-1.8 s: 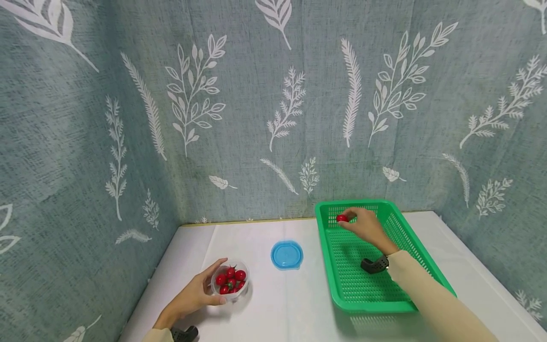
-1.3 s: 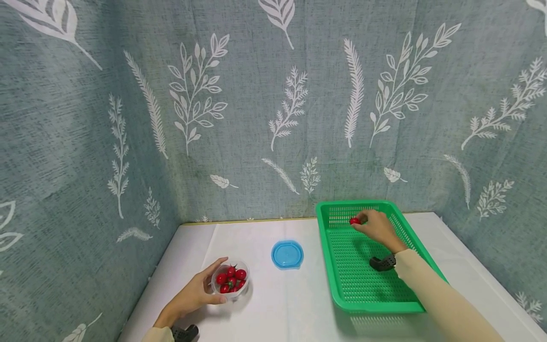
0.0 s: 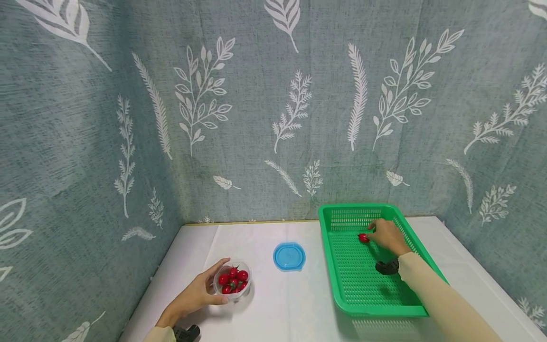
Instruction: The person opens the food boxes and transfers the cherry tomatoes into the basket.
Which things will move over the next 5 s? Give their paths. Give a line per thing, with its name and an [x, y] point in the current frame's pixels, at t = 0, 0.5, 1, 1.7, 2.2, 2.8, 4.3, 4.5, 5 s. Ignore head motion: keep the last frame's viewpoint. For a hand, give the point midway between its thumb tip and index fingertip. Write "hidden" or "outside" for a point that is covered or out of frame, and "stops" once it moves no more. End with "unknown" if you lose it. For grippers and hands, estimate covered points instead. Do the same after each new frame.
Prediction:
right hand: [359, 232] [338, 225] [317, 226] [289, 234] [270, 242] [248, 259] [230, 279] [231, 281] [227, 274]

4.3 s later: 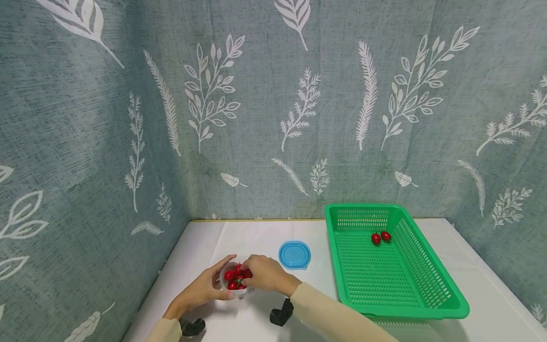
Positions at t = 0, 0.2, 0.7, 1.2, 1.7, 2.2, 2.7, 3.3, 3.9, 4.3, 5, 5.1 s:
red cherry tomato: [238, 270] [238, 270] [238, 270] [238, 273] [241, 269] [249, 261] [262, 252] [280, 240] [300, 231] [315, 226] [340, 222] [343, 222]
right hand: [236, 276] [236, 277] [232, 271] [230, 275] [233, 269] [241, 261] [252, 253] [272, 241] [291, 232] [306, 227] [330, 222] [333, 222]

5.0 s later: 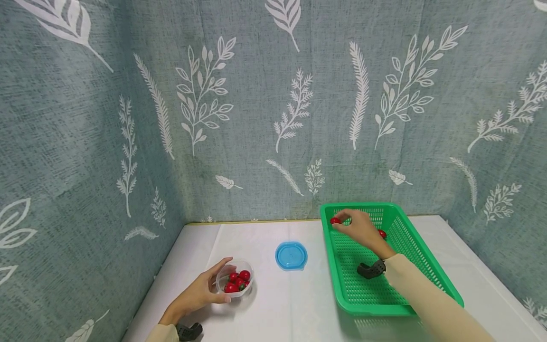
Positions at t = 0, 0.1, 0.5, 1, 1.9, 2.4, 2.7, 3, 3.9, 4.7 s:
red cherry tomato: [335, 221] [338, 222] [348, 224] [356, 228] [361, 237] stops
right hand: [325, 222] [329, 222] [339, 224] [348, 230] [351, 230] [329, 224] [314, 225] [302, 230] [265, 247] [238, 271]

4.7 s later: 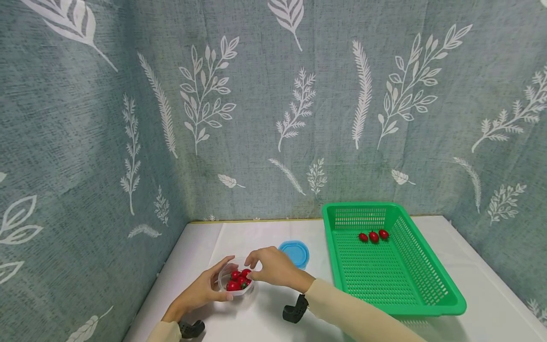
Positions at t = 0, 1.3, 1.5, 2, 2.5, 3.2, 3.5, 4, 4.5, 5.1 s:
red cherry tomato: hidden hidden hidden hidden hidden hidden [245, 278] [253, 266] [268, 254] [293, 239]
right hand: [240, 270] [232, 283] [234, 285] [234, 286] [232, 287] [233, 287] [234, 281] [244, 268] [258, 254] [282, 241]

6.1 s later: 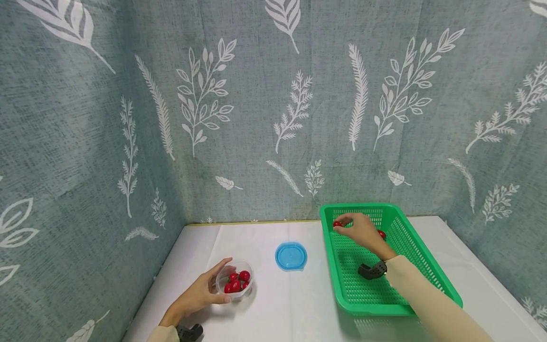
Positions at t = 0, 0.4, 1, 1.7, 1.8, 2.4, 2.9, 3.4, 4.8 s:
red cherry tomato: [337, 224] [345, 226] [349, 234] [351, 243] stops
right hand: [327, 225] [334, 227] [339, 237] [340, 237] [339, 235] [323, 227] [305, 229] [280, 241] [237, 277]

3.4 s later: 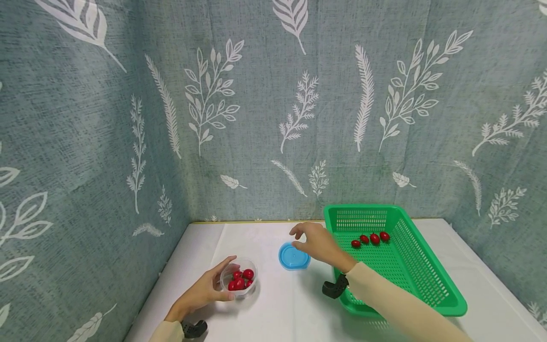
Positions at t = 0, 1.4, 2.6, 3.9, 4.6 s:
right hand: [284, 240] [241, 275] [232, 283] [229, 286] [231, 279]

